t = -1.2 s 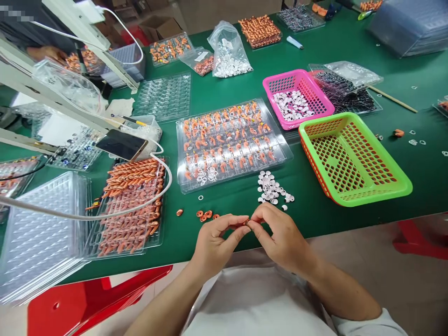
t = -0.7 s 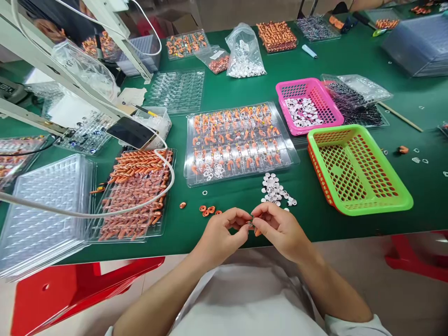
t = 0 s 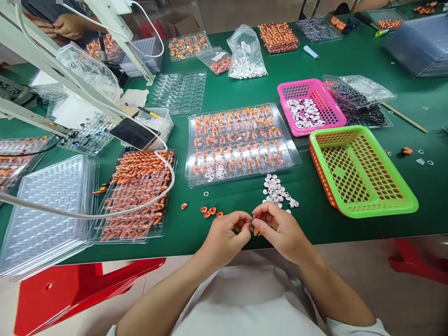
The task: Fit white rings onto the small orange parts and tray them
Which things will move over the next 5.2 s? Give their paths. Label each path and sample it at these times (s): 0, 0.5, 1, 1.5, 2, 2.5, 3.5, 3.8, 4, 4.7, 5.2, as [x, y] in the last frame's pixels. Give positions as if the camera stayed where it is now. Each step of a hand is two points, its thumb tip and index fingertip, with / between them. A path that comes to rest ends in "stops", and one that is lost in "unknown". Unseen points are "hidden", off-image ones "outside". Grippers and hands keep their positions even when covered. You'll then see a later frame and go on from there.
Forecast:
small orange part: [253, 226] [256, 224] [260, 229] [259, 236] [257, 241] [259, 232] [262, 236] [263, 231] [263, 227] [256, 215] [257, 226]
left hand: [247, 226]/[254, 229] [251, 224]/[255, 222] [253, 229]/[259, 232] [255, 234]/[263, 236] [255, 242]/[259, 232] [258, 235]/[262, 230] [264, 243]/[268, 233] [264, 240]/[264, 232] [262, 234]/[263, 227] [259, 217]/[258, 212] [257, 231]/[266, 229]
right hand: [255, 220]/[254, 219] [261, 221]/[258, 212] [261, 238]/[257, 215] [262, 239]/[263, 234] [262, 242]/[257, 243] [262, 232]/[258, 234] [271, 240]/[265, 235] [272, 237]/[268, 218] [268, 235]/[265, 224] [262, 234]/[255, 229] [262, 231]/[253, 221]

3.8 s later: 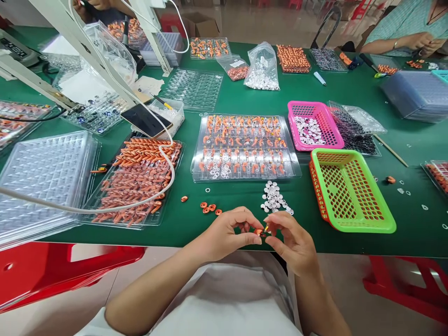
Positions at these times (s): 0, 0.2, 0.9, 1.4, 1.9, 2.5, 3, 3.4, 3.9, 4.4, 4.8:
small orange part: [262, 231] [262, 228] [257, 216] [256, 226] [255, 228] [259, 222] [263, 219] [262, 219] [260, 223] [257, 227] [258, 228]
left hand: [262, 240]/[262, 232] [262, 234]/[262, 228] [261, 218]/[258, 213] [255, 231]/[264, 230] [253, 232]/[261, 233] [259, 225]/[268, 226] [263, 220]/[265, 215] [261, 222]/[265, 216] [261, 223]/[266, 221] [256, 223]/[261, 222] [257, 226]/[262, 224]
right hand: [269, 238]/[269, 220] [266, 236]/[264, 225] [259, 235]/[255, 229] [261, 232]/[255, 221] [260, 231]/[257, 232] [265, 226]/[262, 226] [266, 229]/[264, 225] [267, 226]/[263, 223] [267, 226]/[263, 227] [262, 226]/[259, 228] [262, 226]/[261, 229]

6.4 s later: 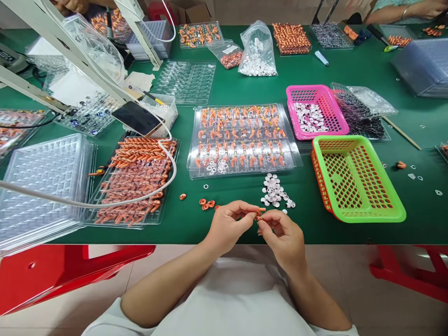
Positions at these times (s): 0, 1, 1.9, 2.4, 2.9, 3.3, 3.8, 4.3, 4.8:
small orange part: [258, 215] [261, 215] [259, 215] [261, 221] stops
left hand: [256, 214]/[259, 212] [258, 218]/[265, 213] [258, 219]/[263, 219] [259, 224]/[265, 220] [255, 224]/[265, 225] [253, 224]/[264, 224] stops

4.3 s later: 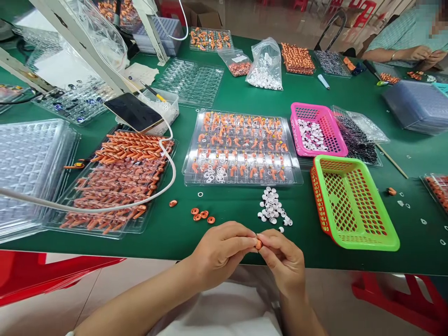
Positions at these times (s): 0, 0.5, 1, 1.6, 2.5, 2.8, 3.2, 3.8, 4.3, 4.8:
small orange part: [258, 245] [257, 244] [257, 244] [255, 244] [257, 243] [259, 244] [259, 242] [258, 238] [258, 235] [257, 231]
left hand: [250, 247]/[261, 245] [250, 245]/[260, 245] [249, 246]/[263, 247] [249, 244]/[260, 246] [247, 247]/[262, 244] [248, 249]/[264, 246] [249, 245]/[262, 245] [262, 236]/[262, 233] [262, 234]/[259, 231] [261, 239]/[256, 233]
right hand: [261, 250]/[260, 241] [260, 249]/[259, 241] [260, 249]/[258, 240] [260, 250]/[255, 240] [259, 251]/[257, 242] [258, 252]/[257, 243] [259, 248]/[257, 239] [263, 242]/[259, 231] stops

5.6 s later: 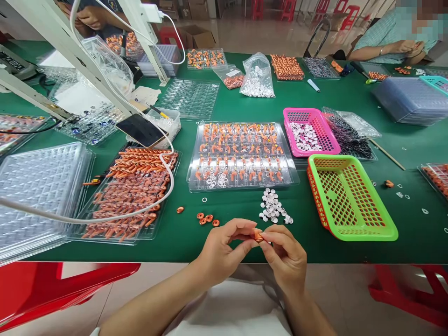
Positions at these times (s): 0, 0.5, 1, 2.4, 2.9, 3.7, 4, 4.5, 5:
small orange part: [258, 237] [259, 236] [259, 232] [261, 227] [258, 227] [257, 229] [251, 229] stops
left hand: [256, 242]/[255, 230] [256, 239]/[264, 238] [258, 236]/[260, 234] [259, 232]/[256, 229] [258, 230]/[255, 229] [256, 234]/[255, 229] [253, 234]/[254, 227] [252, 226]/[246, 232] [252, 226]/[247, 235]
right hand: [263, 243]/[262, 239] [264, 241]/[261, 236] [266, 240]/[260, 234] [264, 236]/[261, 229] [263, 236]/[261, 226] unknown

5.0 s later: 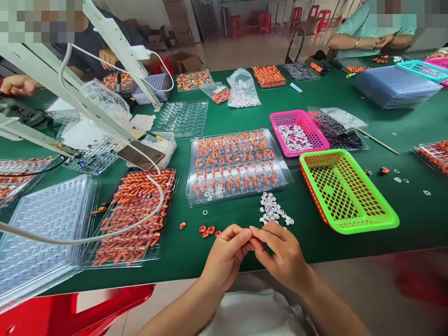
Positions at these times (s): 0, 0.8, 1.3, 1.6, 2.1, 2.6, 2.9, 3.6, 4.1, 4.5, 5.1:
small orange part: [251, 236] [253, 240] [255, 237] [255, 241] [259, 241] [258, 241] [256, 243] [254, 246] [258, 240] stops
left hand: [250, 231]/[246, 242] [252, 235]/[249, 241] [252, 235]/[248, 242] [253, 238]/[249, 245] [257, 244]/[255, 241] [263, 253]/[258, 229] [265, 257]/[258, 228] [263, 259]/[258, 232] [258, 243]/[258, 238] [261, 239]/[259, 239] [263, 238]/[258, 241]
right hand: [258, 239]/[247, 231] [260, 243]/[251, 231] [256, 244]/[251, 227] [256, 247]/[248, 230] [260, 248]/[251, 232] [263, 251]/[254, 234] [263, 255]/[254, 237] [262, 258]/[253, 240] [263, 246]/[255, 228] stops

